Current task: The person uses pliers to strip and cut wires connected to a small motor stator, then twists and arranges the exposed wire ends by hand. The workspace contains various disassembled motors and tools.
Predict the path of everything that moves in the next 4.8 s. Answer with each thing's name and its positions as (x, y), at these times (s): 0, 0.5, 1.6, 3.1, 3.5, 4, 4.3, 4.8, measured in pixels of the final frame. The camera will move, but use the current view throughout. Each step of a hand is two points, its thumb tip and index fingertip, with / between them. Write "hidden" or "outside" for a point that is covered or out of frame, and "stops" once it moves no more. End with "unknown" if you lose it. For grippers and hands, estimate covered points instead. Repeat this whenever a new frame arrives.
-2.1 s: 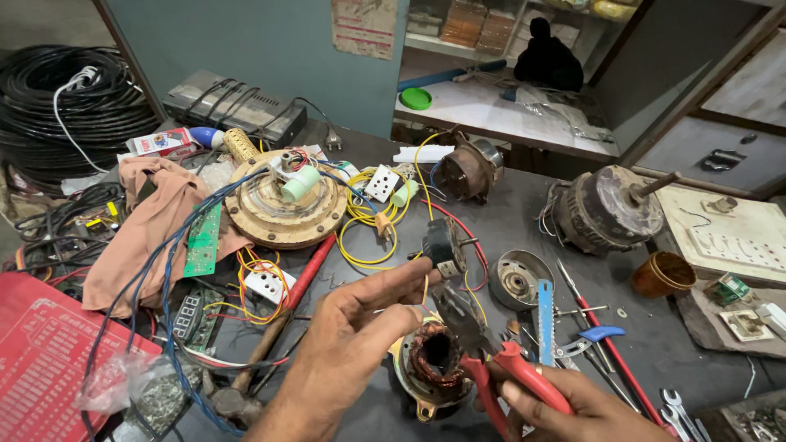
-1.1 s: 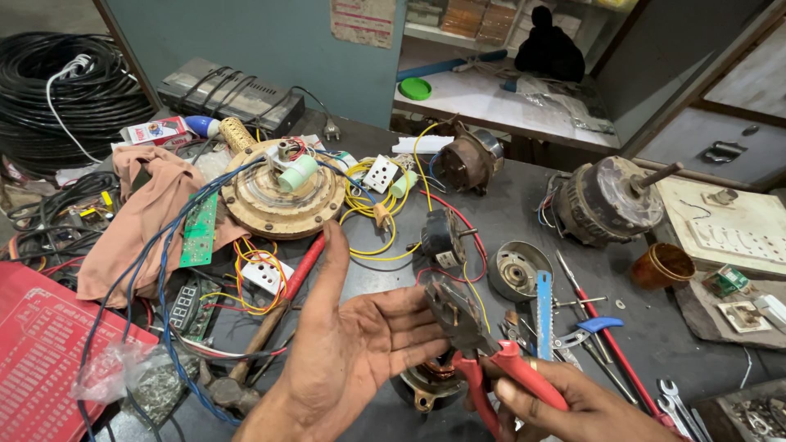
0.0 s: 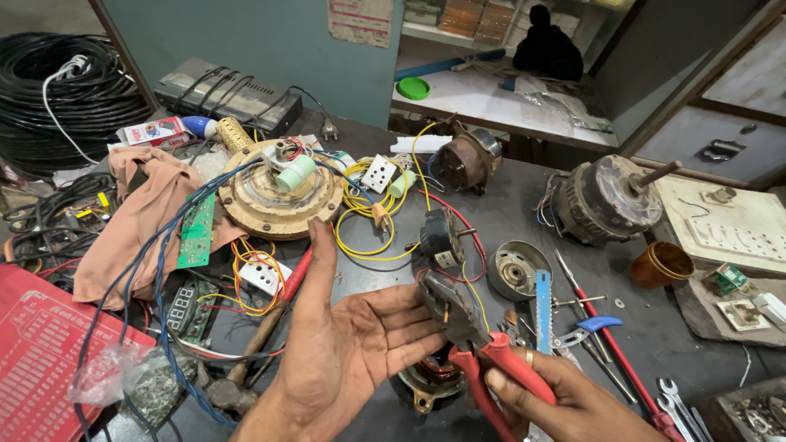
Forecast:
red-handled pliers: (472, 336) (465, 345) (602, 338) (608, 338) (649, 358) (626, 334) stops
small cream insulation sleeve: (446, 314) hidden hidden hidden hidden hidden (456, 352) (458, 365)
left hand: (306, 231)/(449, 285) (303, 236)/(446, 290) (391, 292)/(392, 281) (378, 268)/(373, 252) (316, 233)/(310, 218) (344, 273)/(342, 260) (448, 361)/(443, 349) (445, 373)/(449, 339)
right hand: (494, 386)/(474, 377) (478, 390)/(456, 377) (634, 366)/(666, 346) (626, 361)/(662, 348) (641, 388)/(684, 364) (620, 341)/(649, 326) (486, 377)/(474, 338) (470, 383)/(463, 362)

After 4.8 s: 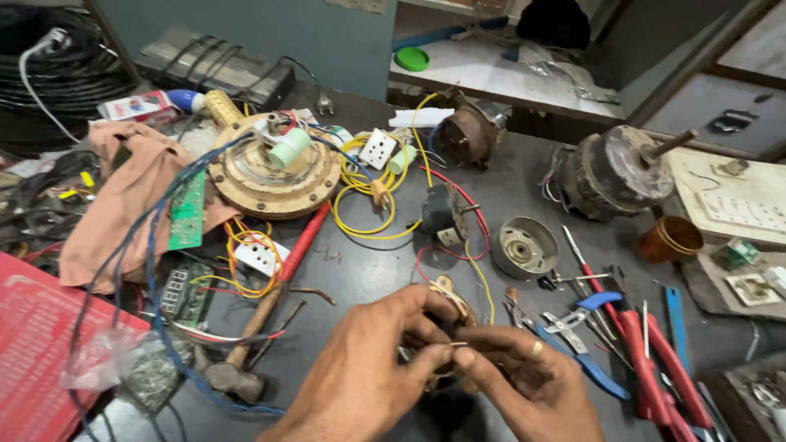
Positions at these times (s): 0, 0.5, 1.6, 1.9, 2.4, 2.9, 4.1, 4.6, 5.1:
bundle of red and yellow wires: (248, 262) (248, 262) (243, 257) (170, 226) (251, 254) (279, 272) (373, 322) (383, 335) (375, 333)
left hand: (446, 354)/(450, 319) (263, 258)/(251, 241) (238, 271)/(226, 256) (153, 224)/(152, 201) (227, 243)/(241, 217) (225, 266)/(256, 243) (354, 273)/(365, 277) (416, 345)/(408, 351) (421, 352)/(417, 347)
right hand: (471, 363)/(464, 341) (521, 326)/(525, 320) (510, 308)/(513, 311) (513, 313)/(516, 314) (503, 310)/(499, 300) (386, 307)/(384, 282) (415, 353)/(422, 342) (458, 340)/(465, 314) (432, 355)/(427, 316)

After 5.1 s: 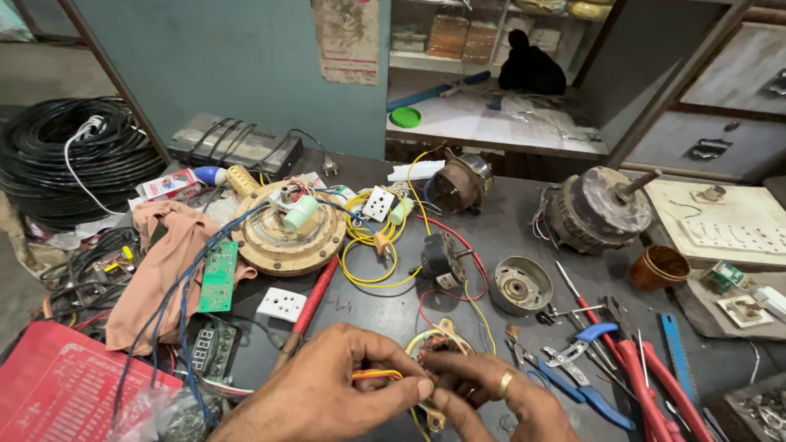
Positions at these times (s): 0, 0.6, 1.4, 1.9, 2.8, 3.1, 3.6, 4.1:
red-handled pliers: (630, 343) (630, 343) (645, 351) (658, 351) (713, 249) (513, 332) (455, 355) (441, 354)
bundle of red and yellow wires: (383, 378) (364, 352) (364, 345) (368, 345) (372, 338) (362, 327) (343, 319) (355, 322)
left hand: (424, 394)/(423, 390) (400, 368)/(392, 370) (409, 353)/(410, 353) (412, 353)/(411, 350) (420, 329)/(422, 334) (407, 313)/(406, 314) (394, 314)/(390, 311) (403, 325)/(396, 314)
right hand: (440, 397)/(432, 360) (501, 369)/(497, 357) (638, 391)/(671, 369) (680, 379)/(693, 352) (703, 329)/(673, 288) (528, 389)/(533, 389) (463, 406)/(458, 356) (456, 406)/(446, 382)

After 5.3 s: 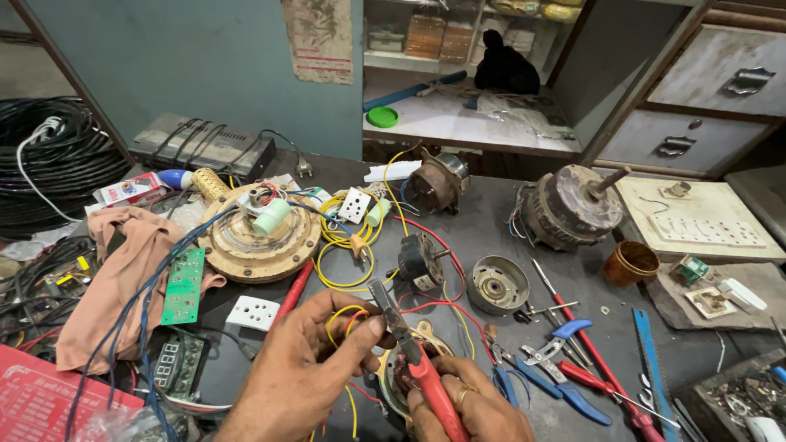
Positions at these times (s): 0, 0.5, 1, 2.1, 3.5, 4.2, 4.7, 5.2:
red-handled pliers: (415, 356) (417, 359) (426, 352) (390, 384) (582, 342) stops
bundle of red and yellow wires: (346, 331) (350, 336) (345, 343) (336, 356) (356, 367) (222, 339) stops
short red wire piece: hidden hidden hidden hidden (452, 351) (474, 354) (409, 354) (405, 397)
left hand: (378, 330)/(381, 315) (378, 328)/(380, 324) (374, 325)/(372, 313) (382, 330)/(376, 312) (421, 356)/(411, 313) (391, 359)/(373, 314) (393, 327)/(397, 329) (412, 344)/(414, 336)
right hand: (422, 404)/(424, 382) (422, 403)/(417, 377) (428, 395)/(431, 366) (401, 415)/(407, 399) (473, 367)/(454, 353) (488, 367)/(466, 364) (460, 421)/(446, 411) (554, 385)/(569, 359)

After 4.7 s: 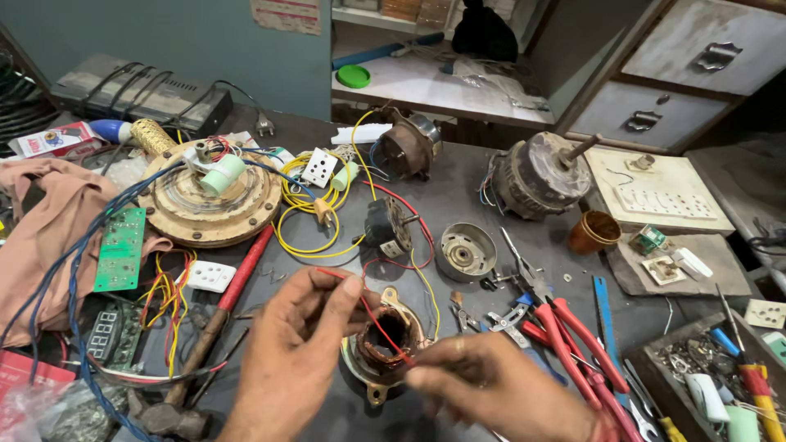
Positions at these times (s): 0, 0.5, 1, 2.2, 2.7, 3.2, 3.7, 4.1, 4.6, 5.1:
short red wire piece: (372, 317) (366, 359) (361, 376) (356, 320) (367, 330) (366, 330) (368, 331) (374, 322) (257, 298) (305, 304)
blue-handled wire stripper: (510, 319) (512, 318) (547, 279) (446, 317) (444, 323) (438, 321) (443, 321) (447, 318) (527, 309) (513, 319)
left hand: (355, 289)/(361, 291) (375, 306)/(378, 299) (377, 308)/(382, 296) (391, 303)/(395, 299) (403, 316)/(410, 303) (404, 317)/(412, 306) (411, 316)/(416, 311) (416, 314)/(419, 307) (299, 284)/(291, 289) (310, 311)/(310, 295)
right hand: (421, 382)/(408, 372) (514, 347)/(529, 323) (579, 277)/(579, 281) (434, 325)/(430, 287) (424, 326)/(422, 286) (420, 329)/(423, 293) (426, 325)/(433, 294) (454, 309)/(456, 292) (513, 313)/(540, 299) (485, 326)/(508, 297)

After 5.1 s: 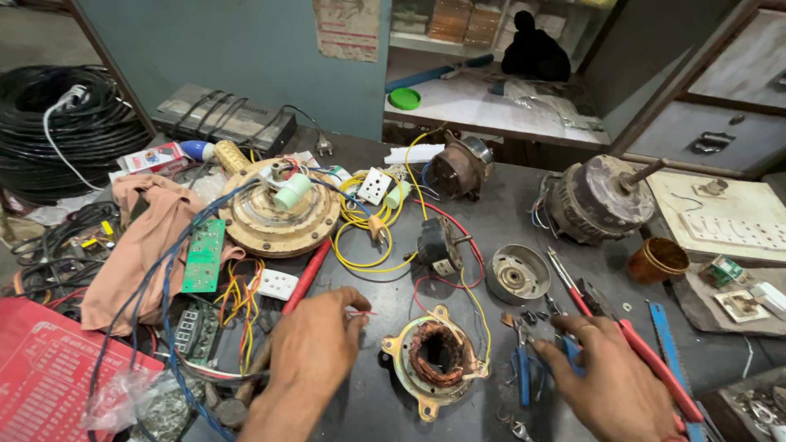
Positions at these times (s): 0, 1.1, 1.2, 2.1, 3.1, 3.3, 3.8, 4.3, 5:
short red wire piece: (359, 313) (420, 338) (412, 335) (402, 430) stops
small cream insulation sleeve: hidden (469, 335) (472, 343) hidden (447, 363) stops
left hand: (363, 320)/(363, 305) (456, 348)/(460, 350) (451, 343)/(451, 344) (426, 375)/(426, 344) (428, 371)/(426, 356) stops
right hand: (537, 348)/(561, 320) (484, 358)/(473, 338) (494, 348)/(483, 334) (478, 365)/(470, 357) (468, 369)/(465, 364) (466, 368)/(466, 363) (465, 369)/(464, 364) (465, 370)/(462, 363) (459, 372)/(455, 359)

